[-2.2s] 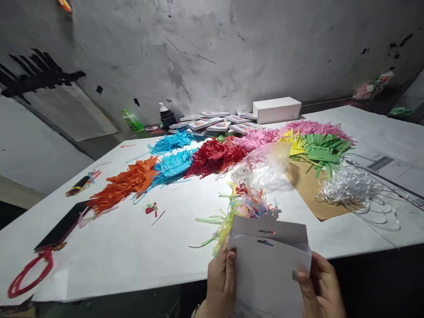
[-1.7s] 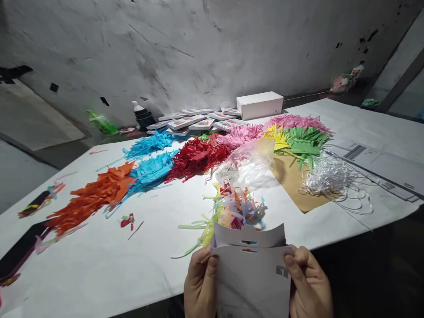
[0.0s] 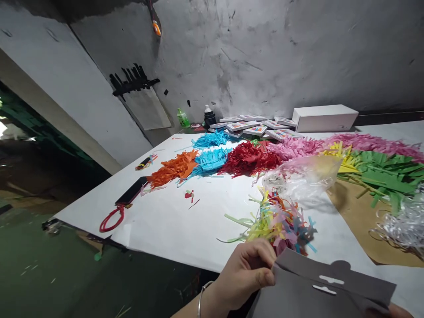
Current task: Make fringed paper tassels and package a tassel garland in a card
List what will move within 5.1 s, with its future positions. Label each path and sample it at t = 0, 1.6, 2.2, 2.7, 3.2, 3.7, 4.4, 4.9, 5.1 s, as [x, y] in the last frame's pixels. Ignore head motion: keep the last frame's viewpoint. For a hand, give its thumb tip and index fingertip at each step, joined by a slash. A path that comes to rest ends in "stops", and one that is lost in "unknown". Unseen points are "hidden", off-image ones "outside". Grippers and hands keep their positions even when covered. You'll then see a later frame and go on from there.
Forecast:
white printed card package: [321, 296] [329, 296] [327, 297] [311, 297] [316, 314] outside stops
left hand: [280, 278]/[267, 276] [280, 272]/[280, 274] [282, 267]/[286, 269] [282, 262]/[287, 260] [291, 283]/[295, 281] [287, 274]/[306, 263] [289, 268]/[304, 257] [291, 265]/[303, 253] [296, 265]/[304, 252]

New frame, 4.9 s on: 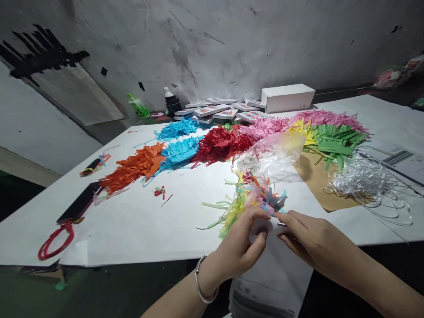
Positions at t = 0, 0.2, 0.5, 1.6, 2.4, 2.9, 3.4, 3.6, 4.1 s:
left hand: [263, 234]/[271, 221] [266, 232]/[272, 220] [265, 231]/[273, 220] [270, 222]/[274, 210] [279, 219]/[279, 205] [280, 220]/[281, 209] [284, 226]/[284, 213] [282, 224]/[282, 211] [281, 220]/[282, 213]
right hand: [285, 231]/[273, 221] [286, 227]/[277, 225] [286, 225]/[276, 222] [287, 226]/[276, 217] [291, 220]/[280, 215] [293, 223]/[297, 227] [293, 229]/[294, 232] [294, 228]/[296, 232] [292, 228]/[288, 228]

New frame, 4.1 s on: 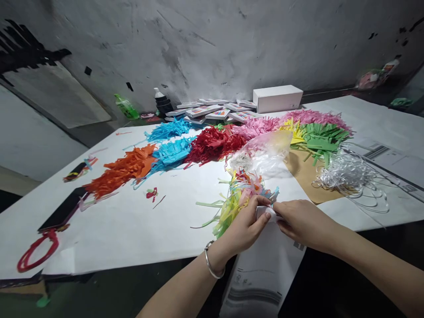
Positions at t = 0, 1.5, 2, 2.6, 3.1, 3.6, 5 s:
white printed card package: [263, 265] [261, 262] [262, 262] [263, 262] [262, 262] [261, 262] [278, 247]
right hand: [282, 221]/[279, 221] [280, 219]/[284, 224] [281, 220]/[284, 224] [280, 219]/[281, 222] [278, 219]/[278, 219] [280, 217]/[280, 219] [323, 206]/[333, 216]

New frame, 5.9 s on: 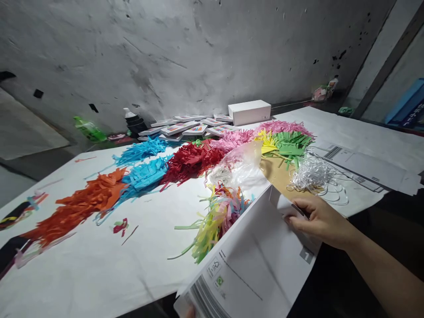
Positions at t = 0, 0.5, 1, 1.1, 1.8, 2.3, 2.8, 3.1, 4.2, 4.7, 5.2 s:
white printed card package: [252, 265] [256, 265] [251, 282] [246, 294] [247, 279] [244, 278] [234, 277] [232, 286] [122, 246] [171, 203] [171, 203]
multicolored tassel garland bundle: [219, 216] [219, 216] [219, 216] [219, 216] [219, 216] [219, 216] [219, 216] [219, 216] [216, 225] [220, 212] [222, 203]
brown paper sheet: [278, 175] [278, 175] [278, 175] [278, 175] [278, 175] [278, 175] [278, 175] [278, 175] [278, 175] [286, 166] [288, 169]
right hand: [286, 220]/[287, 224] [288, 232]/[290, 232] [268, 257]/[288, 266] [254, 273]/[274, 280] [266, 238]/[281, 256] [256, 235]/[266, 254] [261, 249]/[252, 257] [261, 259]/[253, 278] [243, 220]/[238, 212] [294, 199]/[288, 199] [295, 206]/[287, 203]

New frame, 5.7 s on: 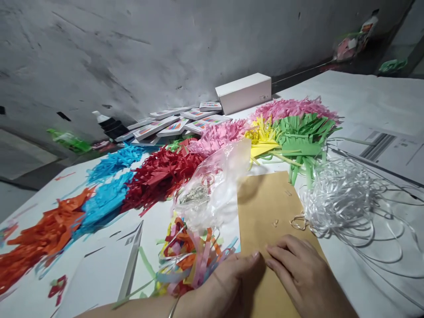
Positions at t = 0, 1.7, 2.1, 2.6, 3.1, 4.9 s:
white printed card package: [103, 274] [123, 303] [132, 293] [130, 295] [134, 294] hidden
multicolored tassel garland bundle: [185, 261] [185, 261] hidden hidden hidden outside
left hand: [264, 257]/[277, 257] [76, 277]/[93, 263] [95, 283]/[102, 268] [95, 282]/[104, 265] [101, 283]/[110, 267] unknown
right hand: [275, 252]/[265, 253] [94, 263]/[133, 247] [86, 267]/[106, 256] [117, 251]/[113, 256] [129, 244]/[131, 229] outside/[192, 263]

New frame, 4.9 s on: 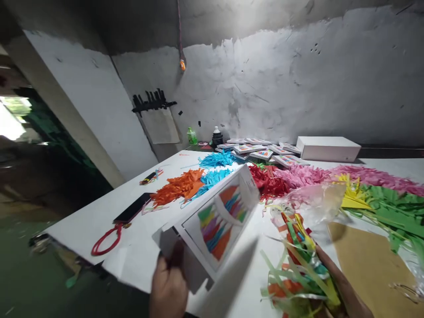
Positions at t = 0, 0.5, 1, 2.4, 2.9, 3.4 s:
white printed card package: hidden [256, 256] hidden hidden [293, 311] [278, 293]

